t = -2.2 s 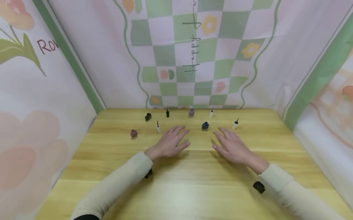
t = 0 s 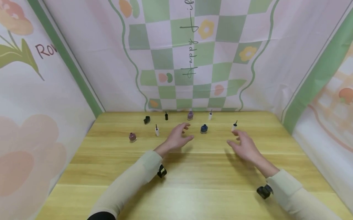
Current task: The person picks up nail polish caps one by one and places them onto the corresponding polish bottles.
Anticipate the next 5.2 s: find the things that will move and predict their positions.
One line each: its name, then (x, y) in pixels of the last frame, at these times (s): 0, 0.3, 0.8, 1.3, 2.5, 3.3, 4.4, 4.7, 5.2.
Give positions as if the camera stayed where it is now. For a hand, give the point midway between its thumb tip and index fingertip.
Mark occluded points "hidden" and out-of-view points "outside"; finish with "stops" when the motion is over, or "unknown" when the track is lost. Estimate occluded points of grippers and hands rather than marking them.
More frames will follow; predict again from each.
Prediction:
left hand: (199, 130) (200, 129) (202, 128) (204, 128) (209, 128) (211, 129) stops
right hand: (237, 135) (241, 134) (243, 132) (244, 130) (243, 127) (241, 127) stops

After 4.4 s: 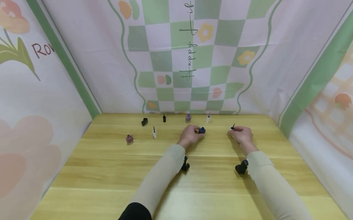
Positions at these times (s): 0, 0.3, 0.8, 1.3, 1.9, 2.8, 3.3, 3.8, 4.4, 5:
dark blue nail polish bottle: (202, 131) (202, 131) (201, 130) (201, 132) (200, 134) (198, 136) (197, 137) (196, 138) stops
white nail polish cap with dark blue brush: (232, 130) (232, 129) (230, 130) (227, 131) (222, 133) (220, 132) (218, 130) (215, 130) (213, 131) (211, 132)
left hand: (210, 132) (210, 132) (210, 132) (210, 135) (208, 137) (206, 139) (206, 141) (205, 141) stops
right hand: (238, 129) (239, 129) (237, 130) (233, 132) (229, 135) (229, 134) (227, 129) (224, 129) (222, 130) (220, 131)

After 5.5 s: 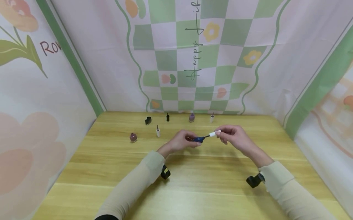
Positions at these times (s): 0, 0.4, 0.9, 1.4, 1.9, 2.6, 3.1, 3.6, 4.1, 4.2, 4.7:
white nail polish cap with dark blue brush: (213, 134) (212, 135) (210, 135) (209, 136) (208, 137) stops
right hand: (223, 133) (221, 134) (220, 134) (219, 135) (217, 136) (215, 136) (215, 137) stops

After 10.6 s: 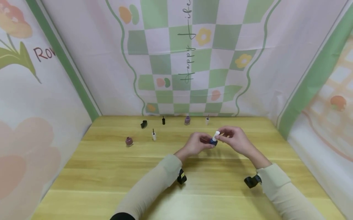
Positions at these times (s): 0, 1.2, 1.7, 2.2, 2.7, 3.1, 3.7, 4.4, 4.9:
dark blue nail polish bottle: (213, 142) (220, 142) (222, 143) (226, 143) (228, 145) stops
white nail polish cap with dark blue brush: (216, 136) (223, 136) (225, 137) (228, 138) (230, 139) stops
left hand: (222, 143) (228, 143) (230, 144) (234, 145) (236, 146) (236, 146) (236, 147) (227, 144) (216, 142)
right hand: (223, 135) (230, 135) (232, 136) (236, 137) (237, 138) (238, 139) (238, 140) (242, 140) (244, 141)

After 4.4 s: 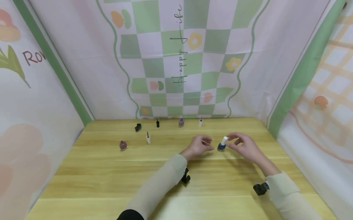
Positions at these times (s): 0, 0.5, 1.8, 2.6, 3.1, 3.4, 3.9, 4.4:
left hand: (221, 145) (210, 143) (189, 139) (187, 130) (187, 126) (188, 126) stops
right hand: (234, 140) (237, 141) (209, 139) (208, 129) (208, 126) (208, 125) stops

